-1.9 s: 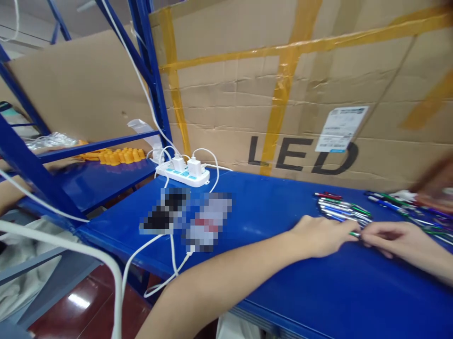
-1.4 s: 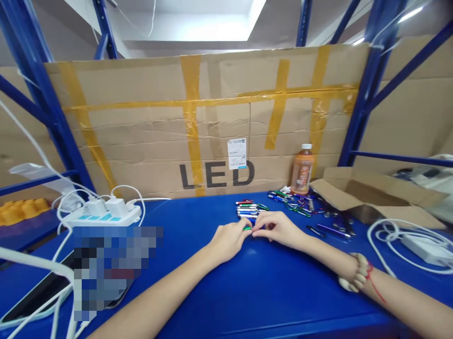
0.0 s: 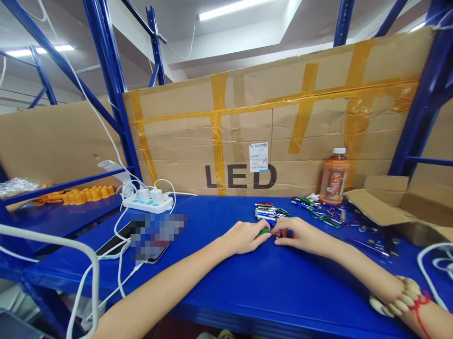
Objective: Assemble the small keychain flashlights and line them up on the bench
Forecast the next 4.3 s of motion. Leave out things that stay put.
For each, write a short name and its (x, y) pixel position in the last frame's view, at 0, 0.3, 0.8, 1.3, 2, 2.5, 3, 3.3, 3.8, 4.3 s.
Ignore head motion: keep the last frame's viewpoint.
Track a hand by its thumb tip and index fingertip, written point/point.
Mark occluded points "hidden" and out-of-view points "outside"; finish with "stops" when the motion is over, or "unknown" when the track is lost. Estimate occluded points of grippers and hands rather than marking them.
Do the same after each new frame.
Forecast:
left hand: (269, 235)/(269, 232) (269, 235)/(269, 232) (270, 235)/(269, 232) (269, 234)/(268, 229) (266, 227)/(265, 222) (269, 230)/(264, 229) (270, 231)/(264, 232) (272, 232)/(266, 232) (266, 226)/(271, 227) (269, 230)/(275, 227)
right hand: (273, 241)/(271, 239) (274, 244)/(275, 241) (274, 245)/(282, 239) (272, 244)/(278, 238) (271, 230)/(267, 227) (273, 221)/(269, 220) (273, 221)/(272, 221) (271, 222)/(271, 222) (273, 221)/(270, 219) (273, 228)/(275, 228)

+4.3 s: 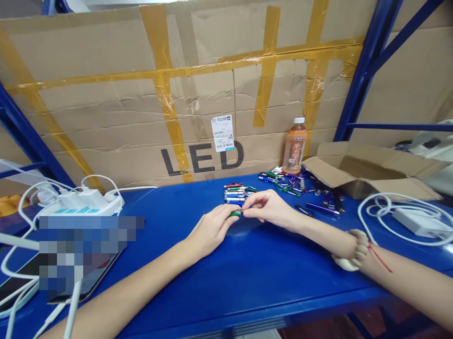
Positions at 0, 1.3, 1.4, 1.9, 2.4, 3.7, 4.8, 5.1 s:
left hand: (237, 216)/(244, 211) (238, 221)/(244, 224) (237, 221)/(243, 223) (234, 217)/(239, 218) (233, 215)/(240, 212) (232, 212)/(239, 208) (238, 222)/(243, 225) (240, 223)/(245, 224)
right hand: (241, 214)/(244, 211) (240, 222)/(244, 223) (239, 222)/(245, 222) (237, 215)/(244, 218) (237, 213)/(244, 215) (238, 213)/(241, 207) (248, 216)/(244, 223) (249, 219)/(248, 225)

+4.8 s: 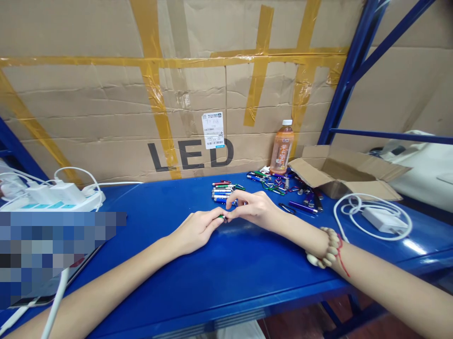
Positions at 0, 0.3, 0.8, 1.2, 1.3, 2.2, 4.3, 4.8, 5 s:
green metallic flashlight barrel: (222, 218) (222, 218) (219, 219) (219, 217) (218, 216) (218, 211) (223, 214) (225, 210) (222, 208)
left hand: (223, 219)/(227, 222) (225, 220)/(229, 222) (223, 220)/(222, 221) (223, 220)/(221, 218) (221, 219)/(221, 216) (220, 212)/(223, 211) (221, 217)/(230, 206) (220, 216)/(227, 209) (217, 215)/(223, 205)
right hand: (232, 213)/(228, 220) (233, 216)/(232, 222) (230, 217)/(230, 222) (225, 217)/(228, 220) (223, 215)/(228, 220) (221, 211)/(224, 212) unknown

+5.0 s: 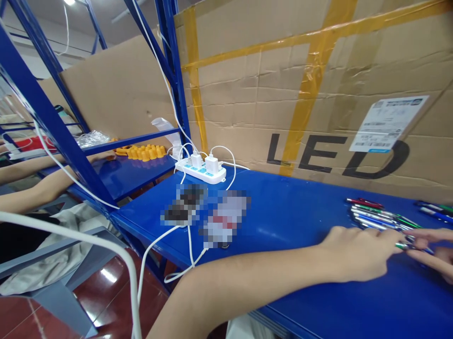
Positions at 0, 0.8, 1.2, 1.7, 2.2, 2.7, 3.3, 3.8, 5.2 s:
green metallic flashlight barrel: (401, 246) (408, 254) (422, 265) (414, 254) (415, 253) (410, 248) (404, 244) (412, 245) (417, 250)
left hand: (390, 252)/(398, 241) (407, 256)/(408, 256) (418, 268)/(417, 271) (412, 257)/(408, 262) (419, 258)/(428, 253) (423, 262)/(434, 260) (408, 251)/(412, 243) (412, 249)/(412, 249) (420, 257)/(422, 255)

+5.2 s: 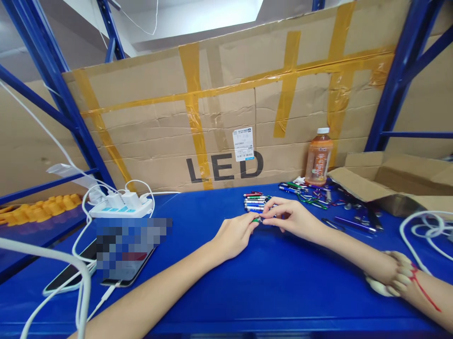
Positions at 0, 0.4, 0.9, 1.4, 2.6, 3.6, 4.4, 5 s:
right hand: (264, 223)/(260, 223) (264, 223)/(262, 223) (264, 222)/(261, 223) (264, 223)/(262, 222) (263, 224)/(261, 224) (260, 227)/(262, 227) (257, 221)/(264, 227) (256, 213)/(262, 221)

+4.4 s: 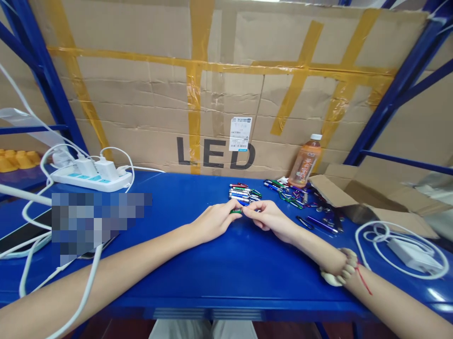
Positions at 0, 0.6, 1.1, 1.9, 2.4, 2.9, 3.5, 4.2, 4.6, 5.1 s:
green metallic flashlight barrel: (236, 211) (237, 205) (238, 204) (243, 219) (241, 218) (240, 216) (239, 212) stops
left hand: (240, 214)/(242, 213) (237, 206)/(243, 204) (236, 207)/(236, 214) (243, 221)/(245, 224) (243, 220)/(243, 223) (242, 218)/(243, 221) (241, 213)/(243, 214) (241, 212)/(242, 213) (241, 212)/(246, 210) (242, 212)/(245, 211)
right hand: (241, 209)/(245, 216) (241, 201)/(244, 210) (244, 207)/(240, 201) (250, 220)/(249, 224) (248, 222)/(252, 226) (246, 220)/(254, 222) (245, 214)/(251, 215) (245, 209)/(247, 211) (245, 207)/(242, 206) (246, 208)/(240, 206)

